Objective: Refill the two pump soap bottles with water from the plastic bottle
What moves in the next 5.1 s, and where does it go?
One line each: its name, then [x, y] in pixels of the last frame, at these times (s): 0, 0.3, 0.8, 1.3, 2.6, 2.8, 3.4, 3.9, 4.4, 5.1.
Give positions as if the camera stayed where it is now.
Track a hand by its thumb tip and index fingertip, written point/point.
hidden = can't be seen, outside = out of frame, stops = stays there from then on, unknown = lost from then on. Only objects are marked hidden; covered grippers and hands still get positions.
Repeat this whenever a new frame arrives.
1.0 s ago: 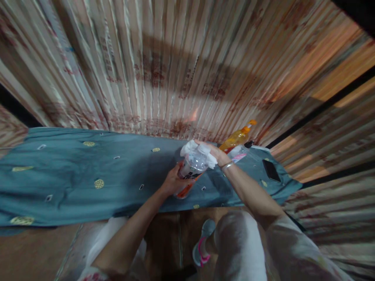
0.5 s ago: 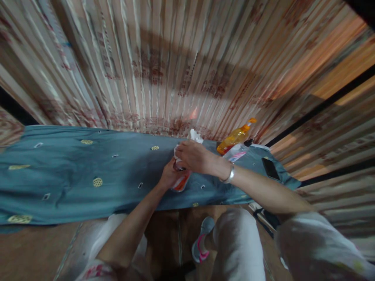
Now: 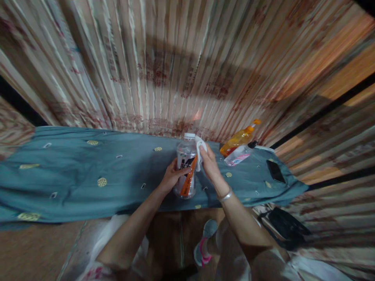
clear plastic water bottle with orange label: [187, 167] [191, 170] [179, 161] [183, 162] [179, 157] [181, 160] [180, 157] [181, 162] [160, 152] [155, 152]
white wipe: [200, 151] [204, 160] [185, 163] [195, 157] [188, 162] [188, 156] [188, 163] [193, 170] [193, 173] [193, 176]
left hand: [191, 169]/[186, 160] [194, 174]/[191, 166] [176, 154]/[175, 156] [180, 158]/[180, 154] [179, 161]/[172, 150] [182, 163]/[175, 154] [181, 162]/[171, 147] [183, 163]/[175, 155] [167, 155]/[154, 148] [162, 155]/[149, 145]
right hand: [199, 145]/[195, 141] [197, 140]/[195, 147] [182, 172]/[189, 155] [193, 143]/[185, 148] [189, 156]/[185, 152] [187, 150]/[184, 143] [192, 154]/[187, 153] [193, 156]/[188, 162] unknown

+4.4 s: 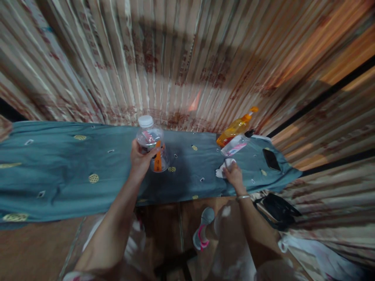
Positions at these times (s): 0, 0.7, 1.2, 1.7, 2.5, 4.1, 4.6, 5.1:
white wipe: [189, 165] [190, 168] [195, 151] [185, 164] stops
black smartphone: [271, 159] [271, 159] [271, 159] [271, 159] [271, 159] [274, 159] [274, 167] [275, 178]
left hand: [160, 148]/[147, 140] [156, 148]/[141, 138] [161, 150]/[146, 138] [163, 150]/[149, 137] [167, 160]/[149, 141] [162, 198]/[157, 195] [173, 189]/[171, 188] [177, 188]/[175, 184]

